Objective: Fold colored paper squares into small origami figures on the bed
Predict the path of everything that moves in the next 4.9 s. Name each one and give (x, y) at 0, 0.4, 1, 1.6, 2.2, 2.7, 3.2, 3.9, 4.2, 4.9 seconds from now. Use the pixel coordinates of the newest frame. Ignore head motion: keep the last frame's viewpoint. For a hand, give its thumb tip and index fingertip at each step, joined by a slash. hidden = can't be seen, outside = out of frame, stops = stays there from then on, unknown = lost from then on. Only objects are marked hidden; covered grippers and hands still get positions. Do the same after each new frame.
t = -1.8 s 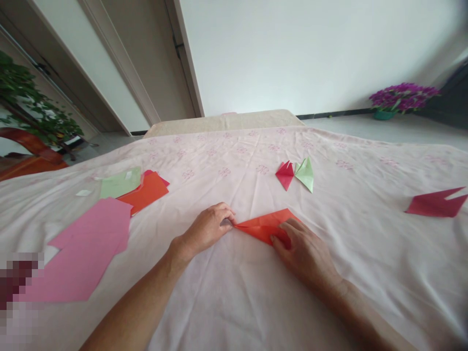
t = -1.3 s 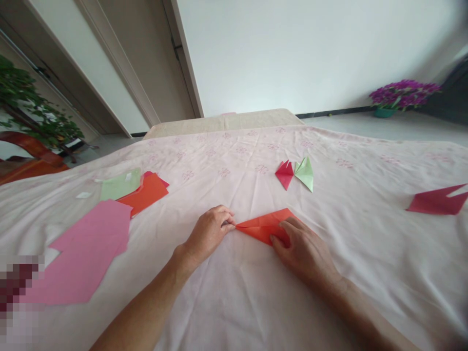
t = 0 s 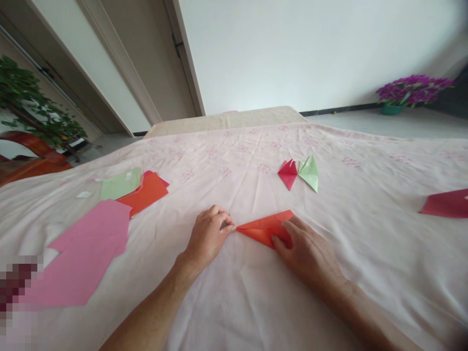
left hand: (234, 227)/(234, 228) (235, 226)/(233, 228) (233, 226)/(232, 228) (237, 227)/(246, 229) (242, 231)/(243, 231) (244, 230)/(241, 232) (243, 228)/(239, 230) (249, 234)/(259, 233) (246, 240)/(257, 232) (245, 247)/(259, 232)
right hand: (278, 236)/(285, 243) (281, 238)/(288, 245) (283, 237)/(298, 253) (285, 241)/(295, 252) (289, 239)/(299, 258) (288, 249)/(303, 265) (290, 244)/(303, 257) (290, 243)/(302, 253) (290, 246)/(302, 258) (294, 240)/(303, 251)

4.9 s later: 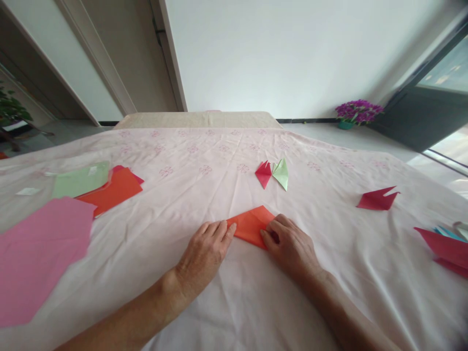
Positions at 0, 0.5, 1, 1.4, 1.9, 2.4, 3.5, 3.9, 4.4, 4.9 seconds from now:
orange origami paper: (254, 226) (253, 226) (249, 223) (248, 223) (247, 224) (247, 224) (256, 227) (258, 231) (248, 256) (221, 270)
left hand: (223, 241)/(236, 226) (222, 243)/(235, 227) (200, 249)/(221, 233) (214, 254)/(220, 229) (214, 254)/(217, 227) (206, 244)/(208, 221) (236, 271)/(248, 239) (220, 274)/(234, 247) (229, 269)/(245, 258) (193, 273)/(198, 277)
right hand: (266, 232)/(273, 241) (263, 233)/(255, 223) (257, 238)/(244, 231) (258, 239)/(244, 232) (262, 240)/(244, 231) (263, 240)/(243, 231) (250, 228)/(248, 207) (282, 234)/(285, 214) (248, 286)/(245, 284) (263, 298)/(234, 264)

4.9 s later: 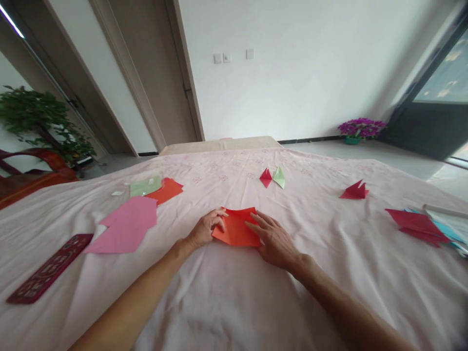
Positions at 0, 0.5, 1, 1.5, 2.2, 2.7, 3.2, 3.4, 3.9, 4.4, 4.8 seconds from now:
orange origami paper: (238, 227) (234, 224) (233, 225) (243, 213) (245, 214) (246, 215) (244, 217) stops
left hand: (221, 231)/(224, 232) (209, 233)/(218, 230) (210, 231)/(219, 223) (217, 223)/(226, 219) (232, 232)/(236, 219) (230, 221)/(233, 211) (228, 219)/(230, 210) (227, 219)/(229, 209) (226, 217)/(227, 205) stops
right hand: (264, 242)/(246, 223) (253, 234)/(244, 228) (245, 239)/(236, 233) (250, 226)/(244, 215) (249, 200)/(248, 190) (251, 201)/(248, 199) (255, 204)/(242, 202) (252, 206)/(238, 202) (247, 208)/(233, 201) stops

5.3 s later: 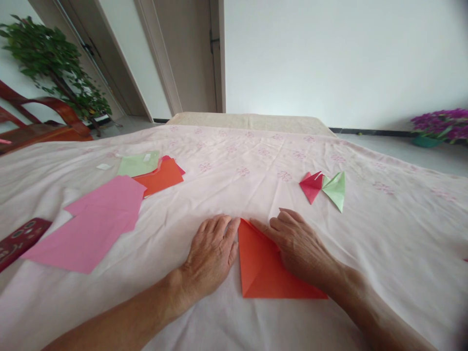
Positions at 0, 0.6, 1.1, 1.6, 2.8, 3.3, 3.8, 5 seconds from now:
left hand: (235, 241)/(240, 220) (234, 241)/(242, 222) (235, 240)/(241, 220) (235, 238)/(241, 219) (242, 240)/(246, 222) (241, 240)/(246, 221) (242, 240)/(247, 222) (248, 242)/(254, 228)
right hand: (282, 238)/(251, 219) (281, 239)/(249, 219) (281, 239)/(249, 219) (280, 238)/(248, 220) (299, 235)/(280, 230) (290, 243)/(283, 243) (287, 249)/(279, 245) (287, 258)/(277, 249)

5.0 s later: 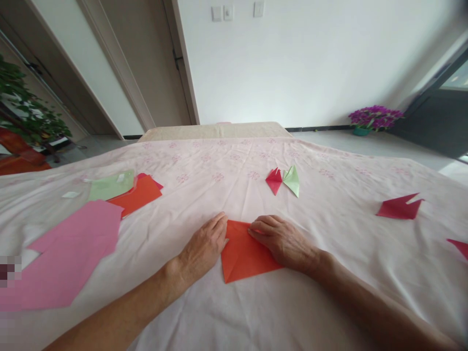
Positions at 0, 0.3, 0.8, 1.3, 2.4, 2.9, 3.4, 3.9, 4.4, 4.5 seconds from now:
orange origami paper: (248, 252) (246, 252) (239, 253) (248, 250) (250, 239) (249, 232) (250, 231) (251, 227) stops
left hand: (225, 236)/(230, 224) (229, 242)/(232, 224) (238, 245)/(234, 222) (229, 244)/(224, 220) (196, 239)/(218, 225) (199, 232)/(219, 221) (197, 231)/(218, 226) (209, 235)/(219, 230) (218, 232)/(221, 231) (218, 231)/(220, 231)
right hand: (256, 241)/(249, 237) (259, 246)/(250, 242) (248, 237)/(239, 227) (285, 240)/(270, 231) (263, 263)/(252, 257) (260, 254)/(254, 254) (260, 251)/(255, 253) (266, 235)/(274, 245) (263, 235)/(272, 243) (259, 235)/(269, 243)

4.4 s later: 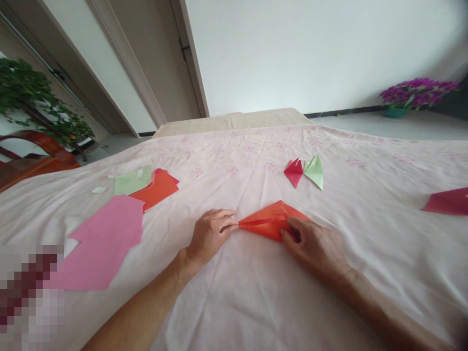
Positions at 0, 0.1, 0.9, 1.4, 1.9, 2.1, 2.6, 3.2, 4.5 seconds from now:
left hand: (236, 226)/(239, 225) (236, 226)/(239, 226) (230, 225)/(234, 224) (231, 224)/(233, 225) (231, 222)/(233, 224) (230, 222)/(232, 224) (239, 225)/(249, 224) (239, 239)/(253, 229) (234, 243)/(252, 231)
right hand: (285, 231)/(295, 240) (281, 231)/(292, 239) (277, 225)/(273, 226) (277, 224)/(274, 225) (277, 225)/(276, 228) (276, 225)/(275, 227) (278, 225)/(278, 229) (278, 225)/(278, 229) (270, 238)/(256, 233)

